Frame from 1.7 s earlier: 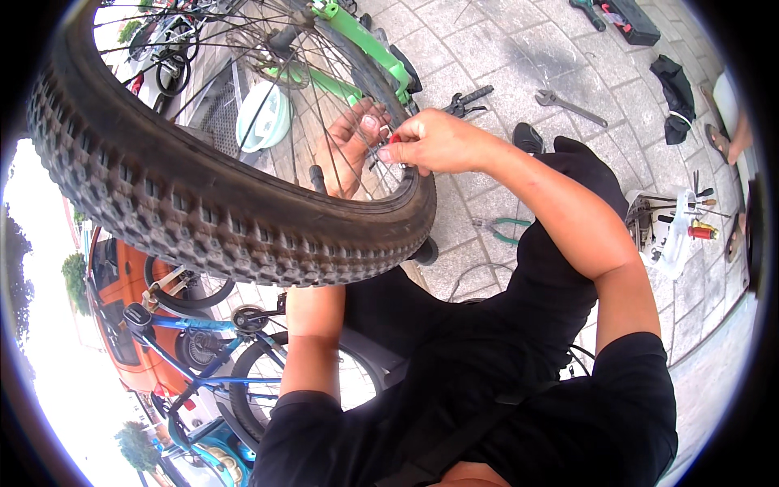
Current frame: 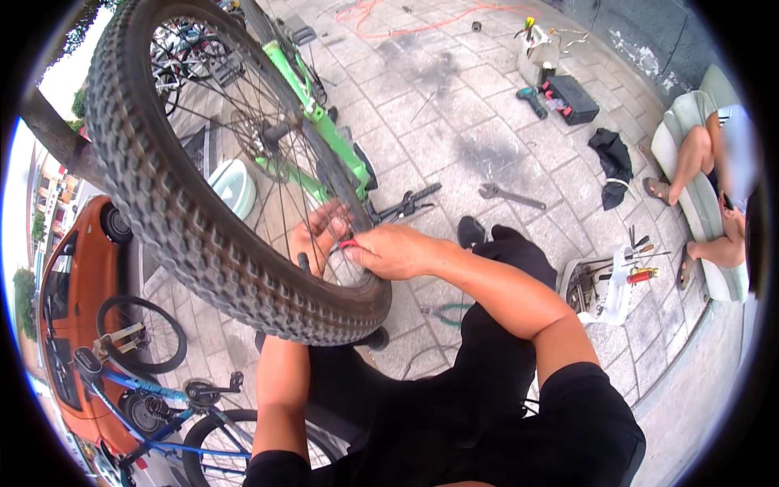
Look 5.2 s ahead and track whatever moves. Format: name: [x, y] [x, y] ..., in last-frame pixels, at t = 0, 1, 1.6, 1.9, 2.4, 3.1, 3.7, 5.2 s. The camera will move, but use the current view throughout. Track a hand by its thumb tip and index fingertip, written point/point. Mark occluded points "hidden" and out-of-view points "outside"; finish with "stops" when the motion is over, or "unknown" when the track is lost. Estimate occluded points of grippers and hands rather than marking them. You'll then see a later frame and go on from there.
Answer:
green bicycle's front wheel with knobby tire: [237, 170] [261, 152] [266, 181] [267, 183] [277, 241] [383, 159] [348, 121] [362, 119]
small red spoke wrench: [346, 245] [357, 249] [354, 244] [354, 248] [353, 249] [362, 238] [369, 229] hidden
left hand: [341, 222]/[339, 204] [343, 222]/[344, 207] [343, 220]/[345, 205] [342, 221]/[342, 205] [341, 221]/[341, 208] [375, 254]/[367, 250] [379, 234]/[366, 235] [375, 236]/[360, 240]
right hand: [349, 257]/[366, 257] [361, 259]/[359, 263] [348, 255]/[359, 258] [354, 264]/[369, 273] [363, 264]/[374, 266] [405, 261]/[400, 244] [392, 240]/[384, 226] [408, 227]/[403, 226]

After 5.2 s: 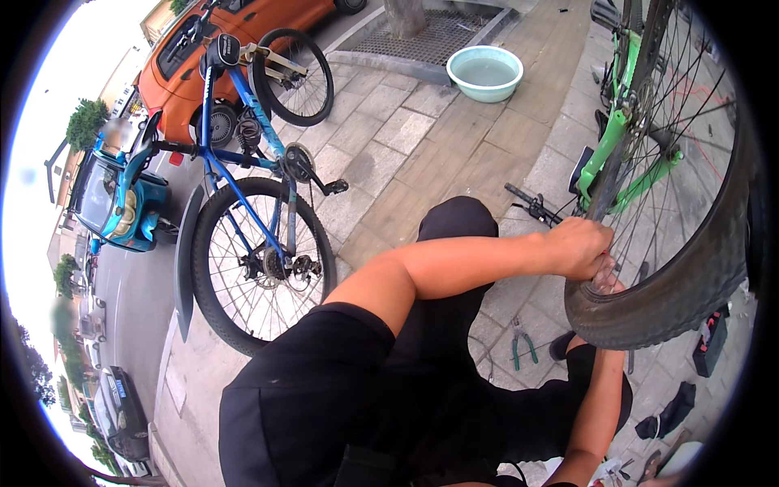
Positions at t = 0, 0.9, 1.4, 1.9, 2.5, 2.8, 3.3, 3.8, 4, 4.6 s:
green bicycle's front wheel with knobby tire: [663, 183] [672, 171] [682, 203] [586, 109] [557, 98] [547, 104] [544, 101] [545, 106] [549, 111] [555, 102]
small red spoke wrench: hidden [607, 264] [611, 263] [596, 247] [598, 246] [594, 249] [587, 254] [590, 256] [590, 252] [592, 241]
left hand: [608, 263]/[596, 249] [604, 269]/[613, 272] [602, 270]/[608, 259] [603, 233]/[597, 239] [605, 227]/[601, 206] [609, 229]/[604, 213] [608, 225]/[604, 210] [609, 229]/[607, 210] [613, 235]/[613, 216] [609, 226]/[606, 213]
right hand: [603, 276]/[596, 267] [599, 284]/[593, 279] [604, 278]/[604, 274] [591, 261]/[588, 259] [595, 250]/[590, 259] [601, 249]/[590, 258] [602, 242]/[588, 256] [603, 245]/[589, 256] [609, 252]/[598, 267] [605, 240]/[592, 250]

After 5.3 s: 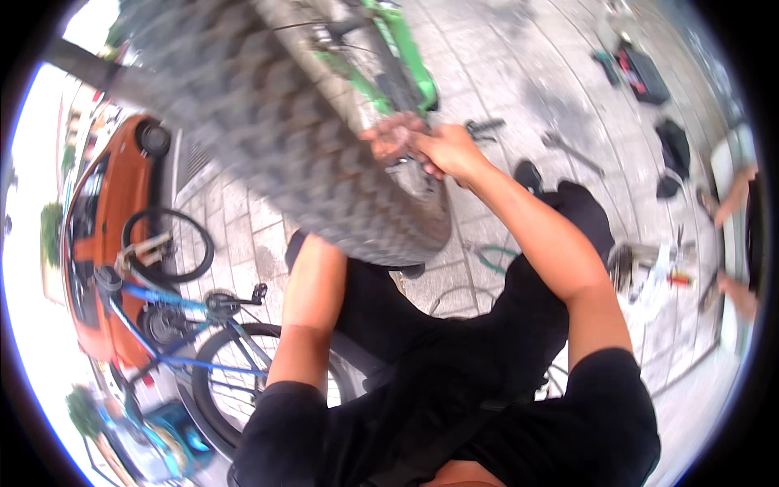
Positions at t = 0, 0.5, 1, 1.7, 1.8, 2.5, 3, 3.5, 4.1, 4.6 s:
green bicycle's front wheel with knobby tire: [292, 128] [410, 25] [424, 21] [437, 5] [430, 2] [432, 12] [353, 53] [303, 114] [334, 139] [271, 171]
small red spoke wrench: hidden hidden hidden hidden hidden [447, 165] [451, 136] [454, 112] [485, 231] hidden
left hand: [404, 136]/[414, 123] [437, 138]/[444, 128] [448, 140]/[436, 144] [448, 141]/[436, 146] [445, 140]/[436, 140] [446, 149]/[449, 147] [429, 153]/[429, 151] [394, 133]/[418, 137] [399, 164]/[409, 151] [379, 174]/[390, 171]
right hand: [409, 139]/[420, 156] [435, 148]/[449, 149] [452, 141]/[459, 150] [459, 148]/[456, 150] [457, 146]/[454, 149] [466, 153]/[462, 150] [437, 170]/[431, 165] [455, 121]/[453, 132] [490, 233]/[494, 234] [487, 239]/[490, 241]

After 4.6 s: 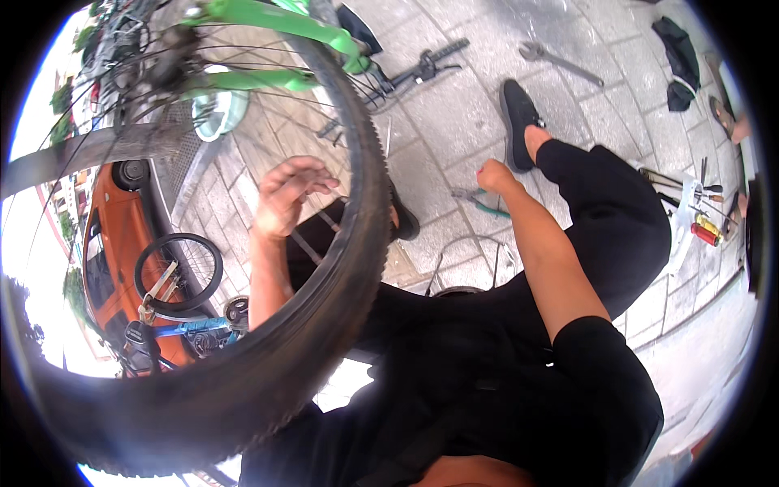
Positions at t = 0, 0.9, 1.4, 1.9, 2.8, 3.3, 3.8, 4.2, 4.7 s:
green bicycle's front wheel with knobby tire: [201, 231] outside outside outside outside outside outside outside outside
short thin metal rod: [388, 134] hidden hidden [339, 102] [339, 55] [344, 52] stops
left hand: [310, 175]/[325, 163] [401, 144]/[403, 140] [410, 142]/[407, 139] [321, 118]/[326, 113] [317, 72]/[313, 75] stops
right hand: [479, 174]/[484, 174] [536, 103]/[531, 117] [490, 111]/[492, 127] [409, 231]/[405, 185] [411, 287]/[405, 224] [414, 291]/[416, 218] [426, 296]/[425, 242] [413, 305]/[411, 269] [414, 286]/[408, 258]

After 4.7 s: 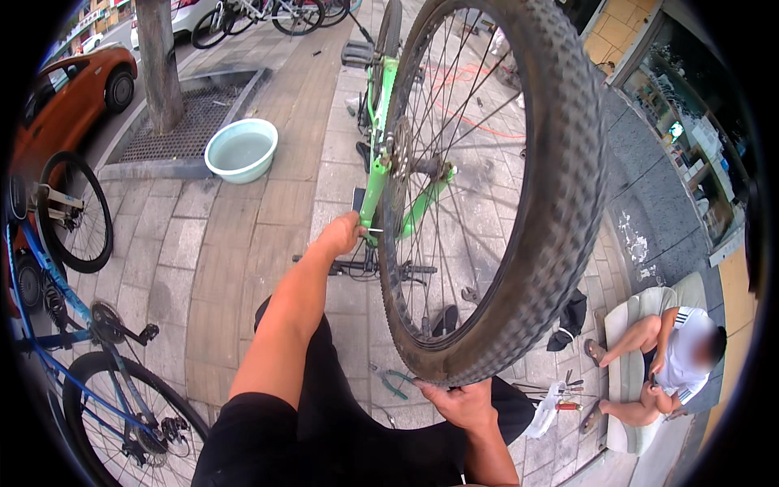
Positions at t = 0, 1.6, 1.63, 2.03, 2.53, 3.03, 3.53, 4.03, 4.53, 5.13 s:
green bicycle's front wheel with knobby tire: [487, 189] [512, 235] [512, 236] [507, 240] [520, 230] [511, 236] [520, 233] stops
right hand: [420, 386]/[430, 365] [469, 375]/[472, 361] [471, 377]/[476, 363] [430, 386]/[443, 371] [410, 367]/[416, 356] [410, 377]/[418, 360] [396, 372]/[411, 353] [400, 375]/[411, 360] [401, 374]/[414, 357] [412, 377]/[422, 362]

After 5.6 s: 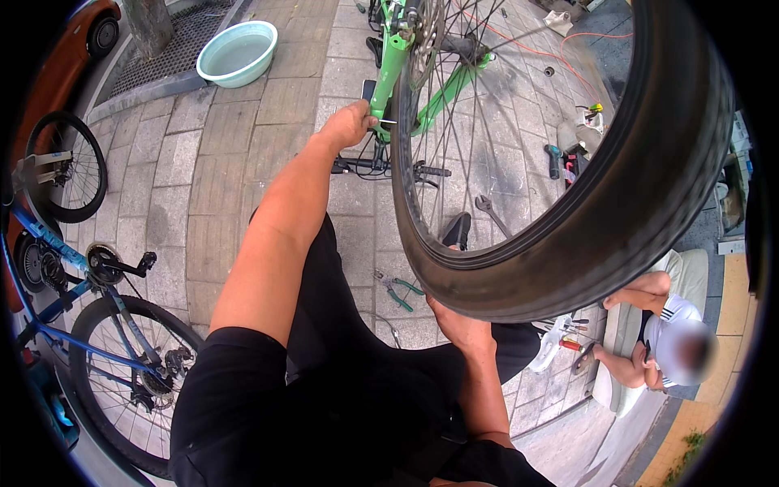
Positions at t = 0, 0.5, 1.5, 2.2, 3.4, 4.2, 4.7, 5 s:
right hand: [431, 295]/[445, 267] [434, 296]/[447, 266] [438, 296]/[444, 285] [432, 293]/[447, 261] [432, 277]/[434, 263] [432, 288]/[439, 276] [425, 276]/[430, 261] [416, 268]/[421, 253]

